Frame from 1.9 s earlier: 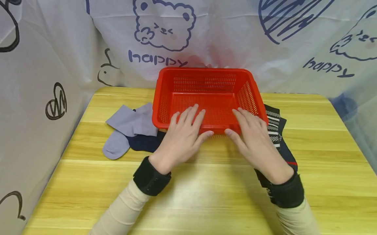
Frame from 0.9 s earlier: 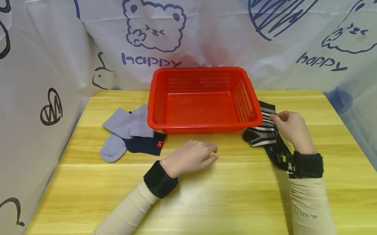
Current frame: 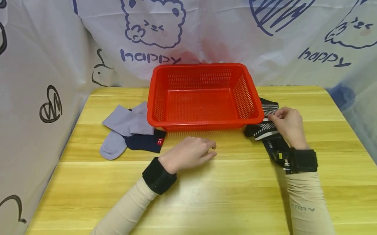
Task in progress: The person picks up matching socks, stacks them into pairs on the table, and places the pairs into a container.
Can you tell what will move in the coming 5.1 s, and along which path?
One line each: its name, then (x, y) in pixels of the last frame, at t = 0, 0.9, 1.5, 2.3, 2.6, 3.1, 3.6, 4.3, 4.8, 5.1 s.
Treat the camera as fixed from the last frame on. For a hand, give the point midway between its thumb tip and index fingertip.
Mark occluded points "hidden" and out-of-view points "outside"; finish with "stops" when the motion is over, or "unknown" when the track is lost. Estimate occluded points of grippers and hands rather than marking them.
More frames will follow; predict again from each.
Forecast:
black and white striped sock: (266, 121) (272, 130) (209, 166) (207, 159) (208, 156) stops
left hand: (213, 151) (212, 126) (207, 154) (190, 149) (190, 146) (194, 143) (194, 157) (190, 157) stops
right hand: (266, 117) (278, 115) (205, 149) (217, 150) (226, 147) (219, 149) (219, 157) (226, 154) (223, 149) (242, 126)

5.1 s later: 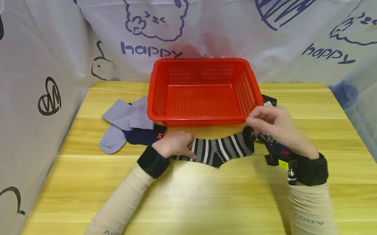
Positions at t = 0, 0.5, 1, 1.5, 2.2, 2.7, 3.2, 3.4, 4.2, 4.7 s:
black and gray argyle sock: (269, 103) (269, 103) (266, 122) (265, 124) (265, 122) (274, 113) (285, 107) (289, 106) (243, 141) (217, 156)
left hand: (190, 153) (190, 153) (190, 153) (190, 153) (191, 152) (190, 153) (190, 152) (190, 152) (210, 136) (211, 144)
right hand: (243, 123) (269, 108) (267, 123) (266, 126) (263, 113) (276, 101) (289, 92) (294, 90) (238, 125) (209, 139)

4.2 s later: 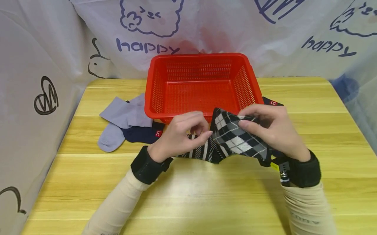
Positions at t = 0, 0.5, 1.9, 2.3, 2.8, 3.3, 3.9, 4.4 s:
black and gray argyle sock: (239, 138) (214, 153) (206, 147) (205, 147) (205, 146) (206, 145) (206, 146) (212, 146)
left hand: (207, 133) (209, 141) (187, 139) (183, 136) (182, 136) (182, 135) (182, 137) (204, 143)
right hand: (235, 122) (207, 136) (222, 144) (229, 141) (232, 137) (236, 131) (239, 128) (245, 135)

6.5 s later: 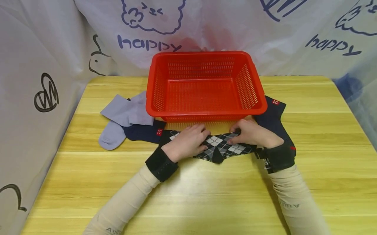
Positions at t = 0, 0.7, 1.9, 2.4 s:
black and gray argyle sock: (212, 146) (211, 152) (211, 120) hidden
left hand: (206, 140) (203, 144) (187, 114) unknown
right hand: (226, 139) (213, 145) (235, 112) unknown

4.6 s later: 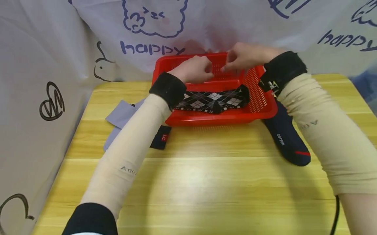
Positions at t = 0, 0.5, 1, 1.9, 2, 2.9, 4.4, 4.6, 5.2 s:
navy sock with red logo: (283, 131) (283, 131) (283, 131) (283, 127) (284, 127) (308, 96) (222, 162) (219, 162) (212, 155)
left hand: (210, 82) (242, 139) (224, 151) (221, 149) (221, 150) (221, 150) (213, 151) (211, 151) (201, 149)
right hand: (223, 74) (274, 72) (286, 98) (281, 123) (281, 123) (303, 86) (209, 146) (209, 147) (226, 148)

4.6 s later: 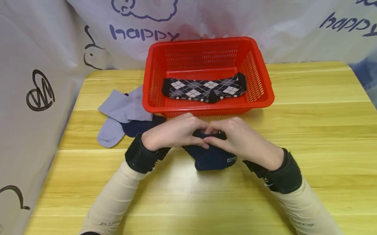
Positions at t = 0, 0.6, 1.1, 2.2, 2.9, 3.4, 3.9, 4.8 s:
navy sock with red logo: (212, 155) (207, 147) (206, 145) (212, 144) (215, 142) (205, 140) stops
navy sock with red logo: (141, 127) (141, 127) (141, 127) (141, 127) (141, 127) (141, 127) (146, 129) (133, 116)
left hand: (206, 142) (197, 141) (193, 136) (198, 149) (201, 144) (119, 87) (152, 130) (136, 110)
right hand: (204, 138) (221, 139) (227, 136) stops

